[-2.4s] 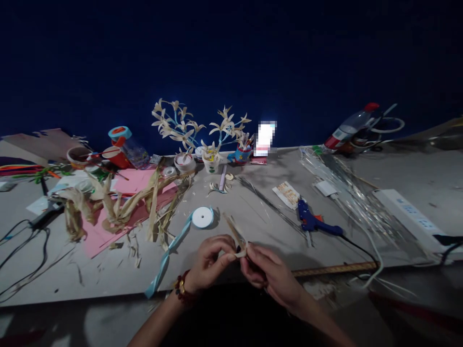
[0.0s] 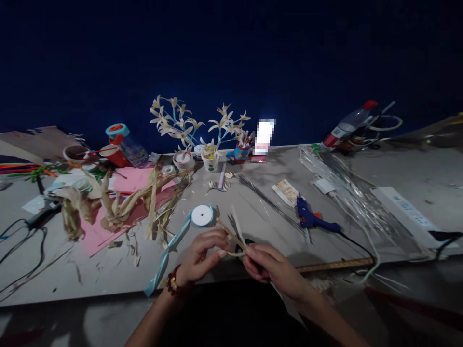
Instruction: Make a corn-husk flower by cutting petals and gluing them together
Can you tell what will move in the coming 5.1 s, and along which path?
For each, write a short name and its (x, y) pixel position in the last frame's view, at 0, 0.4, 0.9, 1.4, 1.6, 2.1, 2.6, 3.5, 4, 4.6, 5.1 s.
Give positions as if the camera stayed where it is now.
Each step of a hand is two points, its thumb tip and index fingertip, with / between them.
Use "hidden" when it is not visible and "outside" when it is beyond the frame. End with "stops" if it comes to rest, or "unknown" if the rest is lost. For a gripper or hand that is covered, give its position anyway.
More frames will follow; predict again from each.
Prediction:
corn-husk petal strip: (242, 248) (239, 235) (263, 242) (247, 254) (254, 247) (242, 248) (249, 253) (247, 254) (241, 223) (235, 225) (222, 231)
thin wooden stick: (241, 245) (236, 250) (243, 250) (254, 248) (284, 240) (237, 254) (259, 251) (254, 250) (276, 215) stops
left hand: (228, 255)/(232, 252) (237, 256)/(240, 260) (234, 255)/(236, 259) (230, 258)/(230, 262) (227, 253)/(226, 258) (232, 258)/(238, 260) (230, 256)/(232, 259) (228, 253)/(230, 258) (227, 235)/(226, 237) (237, 241)/(233, 238) (230, 247)/(228, 248)
right hand: (244, 246)/(254, 271) (238, 249)/(250, 275) (245, 250)/(252, 276) (258, 247)/(270, 273) (280, 237)/(288, 266) (240, 252)/(251, 277) (261, 249)/(276, 276) (257, 249)/(271, 277) (277, 222)/(274, 225) (238, 249)/(237, 249) (238, 254)/(240, 262)

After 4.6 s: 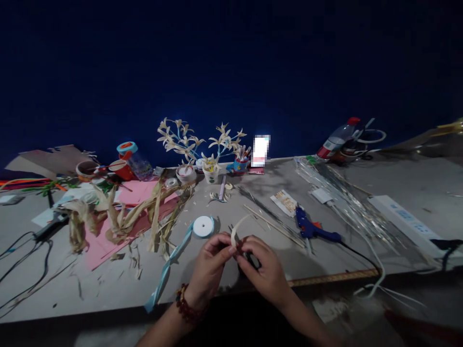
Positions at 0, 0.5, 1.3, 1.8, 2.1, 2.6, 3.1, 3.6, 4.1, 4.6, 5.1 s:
black-handled scissors: (244, 253) (244, 253) (248, 255) (237, 260) (228, 255) (227, 253) (228, 254) (229, 258) (246, 230) (241, 240) (235, 249)
corn-husk petal strip: (234, 233) (223, 239) (182, 248) (198, 237) (198, 231) (199, 229) (198, 229) (196, 229) (197, 237) (217, 256) (220, 244)
left hand: (236, 248)/(233, 246) (230, 255)/(228, 257) (201, 259)/(202, 263) (207, 239)/(204, 247) (207, 233)/(203, 240) (207, 231)/(204, 240) (206, 231)/(204, 238) (205, 231)/(202, 239) (209, 239)/(206, 245) (212, 258)/(216, 245) (218, 244)/(217, 253)
right hand: (238, 258)/(238, 258) (238, 262)/(240, 272) (258, 264)/(258, 263) (240, 275)/(239, 269) (232, 274)/(232, 268) (233, 271)/(233, 268) (232, 271)/(235, 269) (227, 271)/(238, 270) (226, 250)/(235, 237) (231, 256)/(235, 246) (229, 270)/(236, 261)

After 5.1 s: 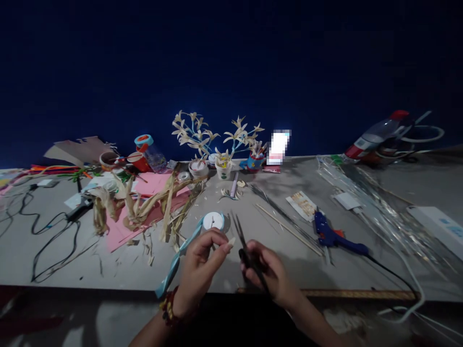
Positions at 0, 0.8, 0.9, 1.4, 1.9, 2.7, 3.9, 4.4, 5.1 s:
black-handled scissors: (245, 250) (240, 256) (241, 255) (241, 255) (247, 259) (255, 262) (274, 255) (252, 273) (249, 276)
corn-husk petal strip: (230, 243) (232, 235) (232, 235) (232, 236) (233, 241) (235, 247) (250, 242) (235, 235) (234, 237)
left hand: (227, 243)/(226, 252) (230, 235)/(232, 244) (231, 235)/(232, 244) (230, 237)/(231, 247) (231, 241)/(230, 248) (238, 244)/(233, 251) (247, 258)/(247, 266) (236, 250)/(235, 255) (236, 250)/(237, 257)
right hand: (238, 271)/(245, 261) (240, 272)/(243, 268) (239, 271)/(243, 268) (238, 273)/(244, 269) (247, 280)/(254, 275) (251, 279)/(263, 275) (249, 264)/(259, 257) (249, 293)/(251, 284) (242, 297)/(251, 290)

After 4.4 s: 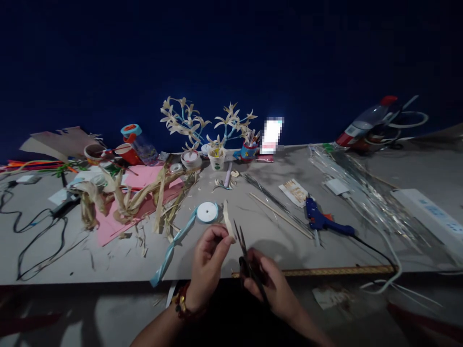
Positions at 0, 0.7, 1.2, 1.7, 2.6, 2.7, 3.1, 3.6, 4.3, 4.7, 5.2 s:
right hand: (242, 276)/(244, 268) (235, 280)/(244, 273) (235, 275)/(245, 272) (239, 278)/(248, 275) (240, 281)/(247, 275) (239, 280)/(247, 275) (241, 283)/(249, 278) (241, 280)/(252, 274) (245, 280)/(250, 274) (244, 276)/(249, 273) (241, 274)/(246, 272)

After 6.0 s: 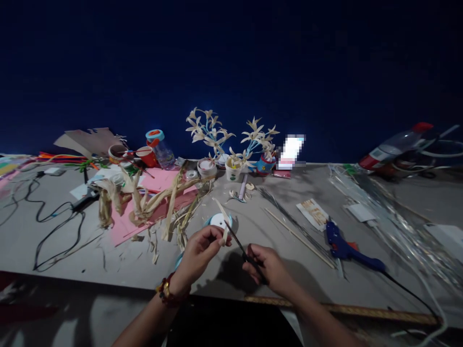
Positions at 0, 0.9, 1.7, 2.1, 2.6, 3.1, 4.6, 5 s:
black-handled scissors: (244, 253) (262, 236) (283, 247) (277, 277) (274, 283) (271, 281) (283, 257) (290, 254)
corn-husk petal strip: (226, 224) (240, 251) (246, 246) (250, 252) (251, 255) (250, 256) (249, 257) (253, 259)
left hand: (226, 237)/(223, 244) (238, 249)/(232, 253) (249, 248)/(246, 253) (253, 253)/(252, 258) (254, 257)/(250, 264) (253, 257)/(248, 263) (252, 254)/(244, 261) (247, 252)/(251, 252)
right hand: (237, 263)/(254, 267) (247, 257)/(248, 243) (256, 266)/(263, 252) (272, 301)/(276, 294) (269, 308)/(278, 297) (265, 305)/(277, 299) (262, 281)/(262, 266) (257, 266)/(263, 259)

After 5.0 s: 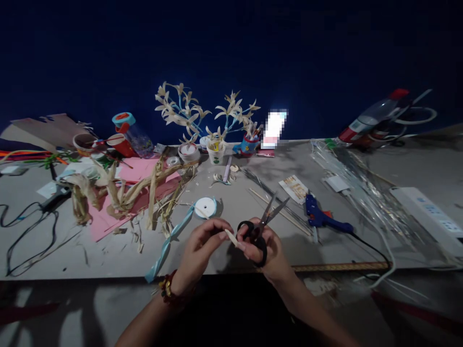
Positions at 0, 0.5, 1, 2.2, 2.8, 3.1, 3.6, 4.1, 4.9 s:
black-handled scissors: (260, 228) (263, 227) (255, 228) (247, 221) stops
corn-husk petal strip: (231, 237) (237, 242) (236, 229) (235, 228) (233, 230) (245, 229) (242, 231) (243, 232) (254, 230)
left hand: (225, 232)/(229, 231) (228, 239)/(237, 238) (230, 229)/(228, 232) (231, 225)/(231, 229) (228, 229)/(230, 237) (214, 223)/(217, 227) (233, 227)/(237, 233) (243, 229)/(245, 240) (222, 219)/(224, 225)
right hand: (234, 243)/(242, 235) (237, 244)/(244, 234) (267, 237)/(263, 227) (238, 226)/(238, 228) (236, 231)/(236, 236) (246, 229)/(245, 234) (248, 230)/(247, 236) (248, 229)/(248, 235) (256, 228)/(256, 232)

